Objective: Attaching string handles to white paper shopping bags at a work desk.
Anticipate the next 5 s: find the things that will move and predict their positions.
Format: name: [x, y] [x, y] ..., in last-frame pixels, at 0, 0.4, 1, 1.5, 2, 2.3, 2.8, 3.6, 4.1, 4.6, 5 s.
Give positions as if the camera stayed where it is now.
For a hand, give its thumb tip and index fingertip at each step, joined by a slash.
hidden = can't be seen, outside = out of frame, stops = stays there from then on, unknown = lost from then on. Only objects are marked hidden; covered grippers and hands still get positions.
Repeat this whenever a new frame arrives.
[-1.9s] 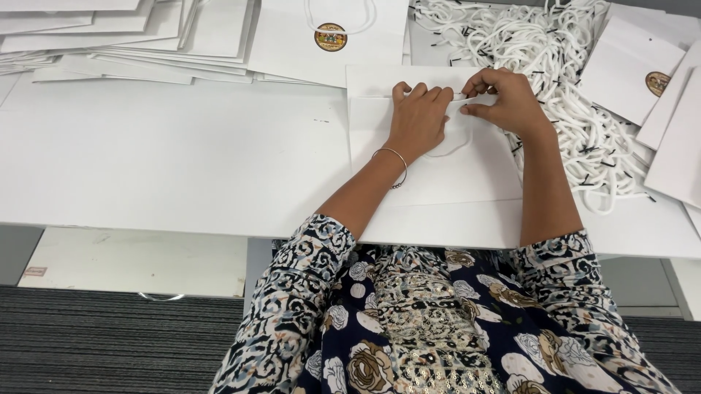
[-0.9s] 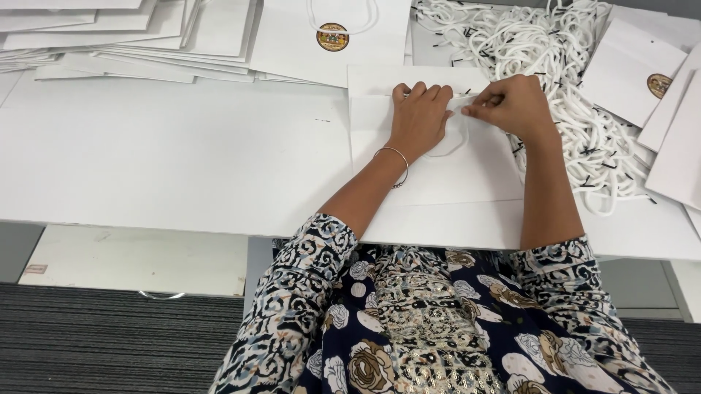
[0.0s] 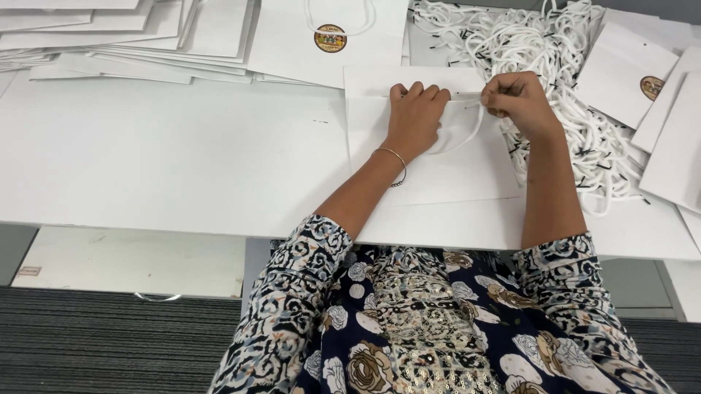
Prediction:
white paper bag with round logo: [427, 137] [410, 105] [422, 71] [408, 63] [344, 39] [323, 51] [324, 20] stops
white string handle with black tips: [466, 140] [447, 133] [407, 116] [377, 102] [334, 70] [316, 74] [334, 74] stops
white paper bag with round logo: hidden hidden hidden hidden hidden outside outside outside outside outside [566, 68]
left hand: [436, 120]/[443, 105] [427, 90]/[433, 86] [421, 98]/[419, 73] [444, 150]/[462, 87] [414, 92]/[382, 45] [430, 105]/[386, 56] [513, 214]/[509, 161] [539, 212]/[544, 164] [539, 215]/[545, 169] [544, 204]/[543, 149] [494, 54]/[464, 25]
right hand: [486, 100]/[486, 103] [502, 64]/[506, 72] [483, 81]/[481, 86] [483, 73]/[476, 84] [508, 79]/[502, 68] [599, 74]/[597, 58] outside [699, 149]/outside outside outside [662, 102]/[669, 97]

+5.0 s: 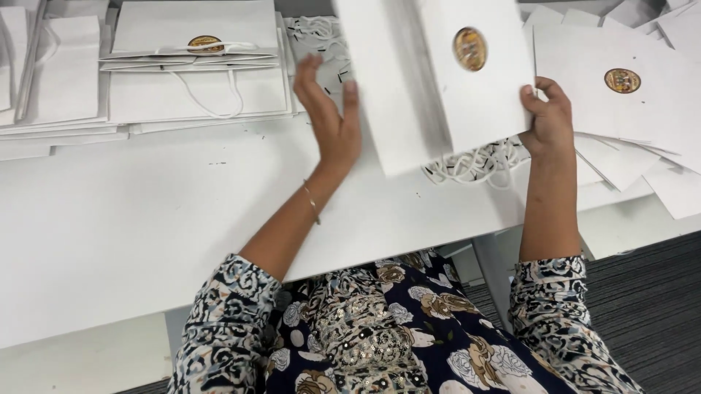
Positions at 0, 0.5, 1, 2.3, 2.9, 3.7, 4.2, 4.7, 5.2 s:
white paper bag with round logo: [438, 71] [345, 190] [338, 203] [354, 192] [343, 185] [317, 184] stops
white string handle with black tips: hidden hidden [445, 93] [356, 149] [350, 138] [303, 162] [291, 164] [290, 169] [283, 181]
left hand: [352, 81]/[320, 56] [319, 228]/[333, 150] [319, 239]/[339, 163] [330, 204]/[317, 170] [326, 200]/[313, 158] [295, 194]/[270, 152] [275, 183]/[265, 172] [275, 181]/[265, 183] [272, 178]/[267, 179]
right hand: [528, 85]/[534, 79] [400, 118]/[398, 109] [442, 88]/[454, 89] [358, 148]/[355, 133] [335, 128]/[339, 109] [302, 163]/[302, 160] [300, 162]/[287, 162] [292, 175]/[284, 174] [301, 181]/[283, 179]

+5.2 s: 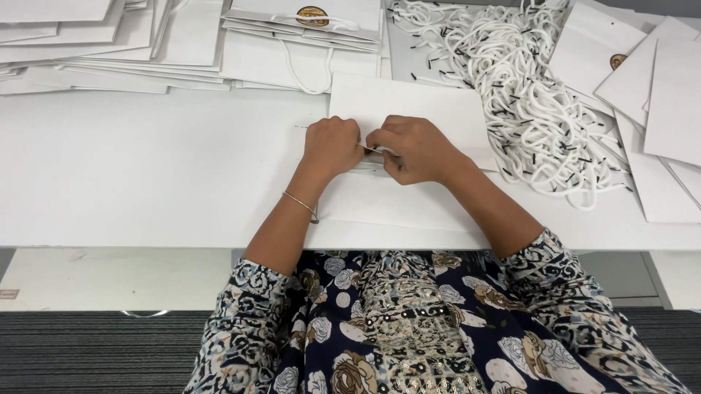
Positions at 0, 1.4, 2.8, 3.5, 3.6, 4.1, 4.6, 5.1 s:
white string handle with black tips: [375, 148] [376, 131] [402, 129] [431, 125] [433, 125] [436, 129] [436, 129] [429, 124]
left hand: [355, 146]/[349, 146] [356, 133]/[366, 133] [404, 159]/[404, 154] [420, 136]/[419, 132] [421, 136]/[419, 132] [420, 132]/[417, 131] [420, 129]/[413, 131] [418, 125]/[406, 130]
right hand: [391, 151]/[375, 145] [384, 115]/[384, 114] [437, 99]/[441, 85] [438, 125]/[436, 123] [443, 126]/[439, 123] [445, 130]/[441, 125] [447, 147]/[441, 132] [440, 134]/[430, 125]

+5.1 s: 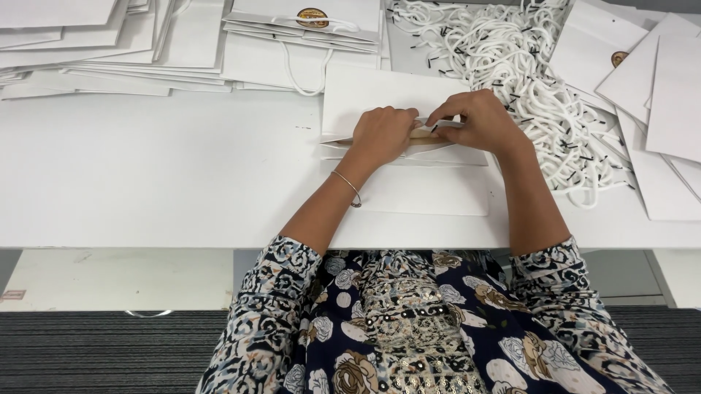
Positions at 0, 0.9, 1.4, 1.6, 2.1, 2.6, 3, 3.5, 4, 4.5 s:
white paper bag with round logo: [404, 142] [405, 142] [406, 142] [406, 142] [406, 142] [411, 150] [414, 158] stops
white string handle with black tips: [429, 124] [434, 126] [448, 104] [434, 123] [430, 109] [430, 114] [431, 123] hidden hidden hidden
left hand: [419, 125]/[407, 130] [420, 124]/[409, 129] [420, 125]/[410, 129] [419, 128]/[411, 127] [420, 126]/[412, 130] [410, 131]/[397, 135] [391, 163]/[380, 141] [388, 134]/[388, 117] [392, 136]/[384, 125] [378, 140]/[378, 120]
right hand: [441, 133]/[430, 124] [438, 125]/[434, 117] [457, 98]/[455, 76] [437, 181]/[417, 111] [434, 154]/[422, 116] [445, 129]/[441, 122] [450, 134]/[444, 126] [442, 128]/[442, 126] [441, 124]/[450, 116] [518, 90]/[544, 95]

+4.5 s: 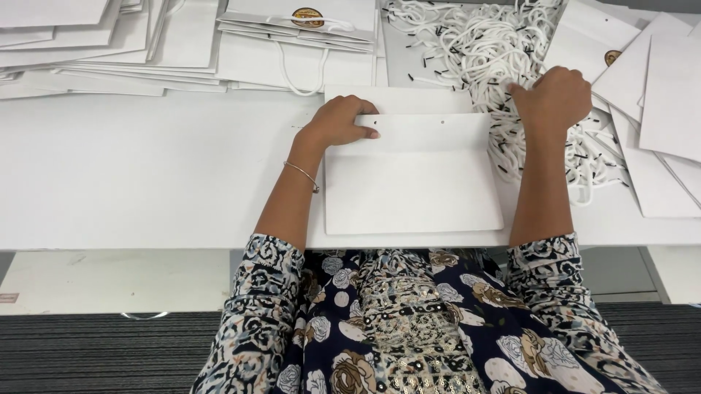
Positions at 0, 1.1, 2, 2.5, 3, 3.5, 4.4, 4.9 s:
white string handle with black tips: [513, 98] [399, 175] [390, 185] [386, 192] [381, 176] [380, 168] stops
left hand: [374, 139]/[373, 120] [371, 144]/[373, 121] [370, 146]/[372, 122] [370, 145]/[372, 121] [371, 144]/[372, 121] [372, 145]/[373, 116] [363, 132]/[376, 119] [364, 128]/[379, 117]
right hand: [512, 89]/[538, 94] [417, 194]/[411, 178] [411, 204]/[405, 188] [403, 210]/[403, 205] [399, 143]/[398, 138] [380, 125]/[384, 123] [379, 128]/[380, 126] [371, 133]/[387, 117]

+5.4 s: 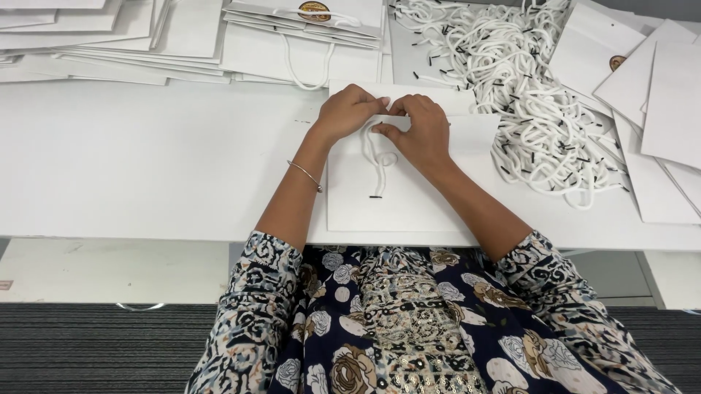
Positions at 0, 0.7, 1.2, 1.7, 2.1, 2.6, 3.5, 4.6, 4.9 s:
white string handle with black tips: [378, 159] [378, 163] [379, 159] [392, 141] [404, 131] [405, 148] [415, 156] [424, 139] [425, 142]
left hand: [385, 107]/[381, 115] [377, 118]/[378, 112] [385, 103]/[377, 97] [383, 101]/[382, 99] [387, 92]/[389, 87] [400, 114]/[410, 106] [420, 129]/[425, 107] [419, 159]/[416, 109] [420, 160]/[417, 108]
right hand: [372, 131]/[395, 115] [369, 137]/[391, 123] [377, 134]/[391, 120] [395, 114]/[398, 110] [408, 105]/[409, 101] [436, 132]/[427, 92] [431, 166]/[432, 158] [443, 114]/[444, 106] [444, 123]/[445, 111]

